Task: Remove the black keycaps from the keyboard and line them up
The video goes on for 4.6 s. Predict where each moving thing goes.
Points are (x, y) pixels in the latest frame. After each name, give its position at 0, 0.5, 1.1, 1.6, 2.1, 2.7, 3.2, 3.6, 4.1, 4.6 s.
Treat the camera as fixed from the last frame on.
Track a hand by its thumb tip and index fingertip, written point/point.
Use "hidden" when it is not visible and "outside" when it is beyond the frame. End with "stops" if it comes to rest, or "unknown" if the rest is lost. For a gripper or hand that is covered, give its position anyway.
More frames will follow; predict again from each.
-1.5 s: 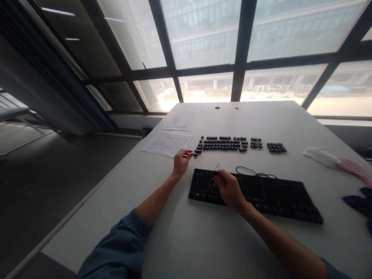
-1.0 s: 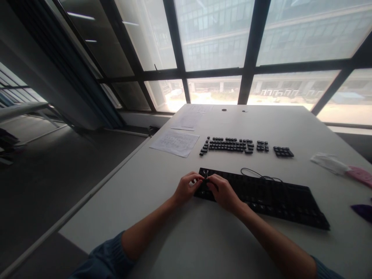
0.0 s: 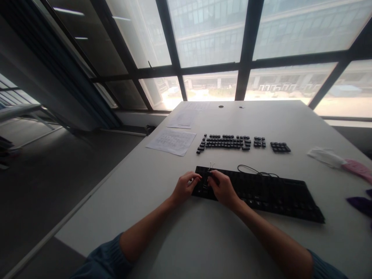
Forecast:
wire keycap puller: (209, 174) (205, 178) (208, 176) (212, 172) (214, 171) (216, 168) (218, 167) (220, 166) (218, 172) (212, 177)
black keycap: hidden hidden hidden (208, 182) (209, 182) (206, 149) stops
left hand: (198, 178)/(201, 179) (205, 189)/(204, 189) (205, 187)/(204, 180) (205, 184)/(208, 181) (206, 184)/(209, 182) (208, 150)/(209, 149) (208, 150)/(207, 149) (204, 146)/(204, 146) (205, 174)/(205, 177) (206, 176)/(207, 178)
right hand: (210, 178)/(208, 181) (207, 184)/(204, 187) (209, 180)/(207, 183) (212, 176)/(210, 179) (214, 175)/(213, 178) (214, 172)/(213, 175) (217, 169)/(215, 173) (219, 168)/(217, 169) (218, 176)/(215, 177) (212, 181)/(209, 183)

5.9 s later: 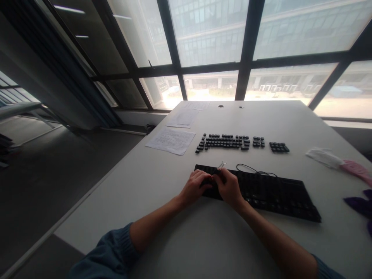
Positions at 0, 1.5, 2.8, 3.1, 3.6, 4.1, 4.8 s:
wire keycap puller: (217, 172) (223, 165) (214, 177) (221, 174) (226, 169) (225, 166) (229, 166)
black keycap: (212, 181) (207, 148) stops
black keycap: hidden hidden hidden (216, 181) (215, 173) (211, 146) (210, 149)
left hand: (211, 184)/(212, 178) (209, 147)/(209, 143) (214, 190)/(211, 187) (215, 185)/(216, 182) (214, 172)/(213, 169) (213, 147)/(213, 146) (208, 154)/(209, 156)
right hand: (215, 175)/(214, 177) (220, 168)/(220, 170) (215, 182)/(212, 185) (219, 177)/(218, 179) (222, 170)/(223, 173) (222, 170)/(222, 172) (227, 169)/(226, 170)

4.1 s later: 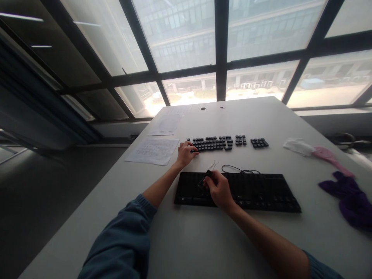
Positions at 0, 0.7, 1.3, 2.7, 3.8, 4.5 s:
wire keycap puller: (209, 173) (211, 172) (205, 184) (213, 176) (217, 172) (212, 178)
black keycap: hidden hidden hidden (206, 184) (198, 154) (198, 154)
left hand: (198, 153)/(197, 151) (190, 162)/(192, 164) (197, 178)/(199, 181) (204, 184)/(204, 180) (192, 152)/(193, 150) (203, 181)/(204, 183)
right hand: (206, 177)/(206, 180) (210, 176)/(209, 177) (205, 189)/(204, 192) (212, 180)/(212, 181) (215, 175)/(215, 178) (211, 182)/(210, 184)

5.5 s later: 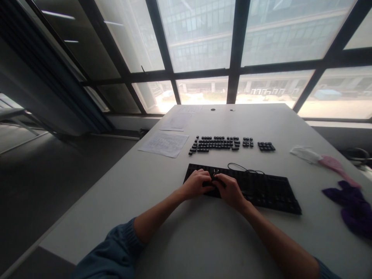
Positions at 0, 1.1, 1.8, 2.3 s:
wire keycap puller: (215, 177) (225, 167) (225, 166) (224, 172)
black keycap: (213, 184) (209, 151) stops
left hand: (214, 189)/(212, 186) (210, 153)/(211, 151) (208, 145)/(208, 141) (214, 174)/(215, 176)
right hand: (215, 182)/(213, 182) (223, 169)/(223, 172) (224, 168)/(224, 172) (223, 175)/(222, 177)

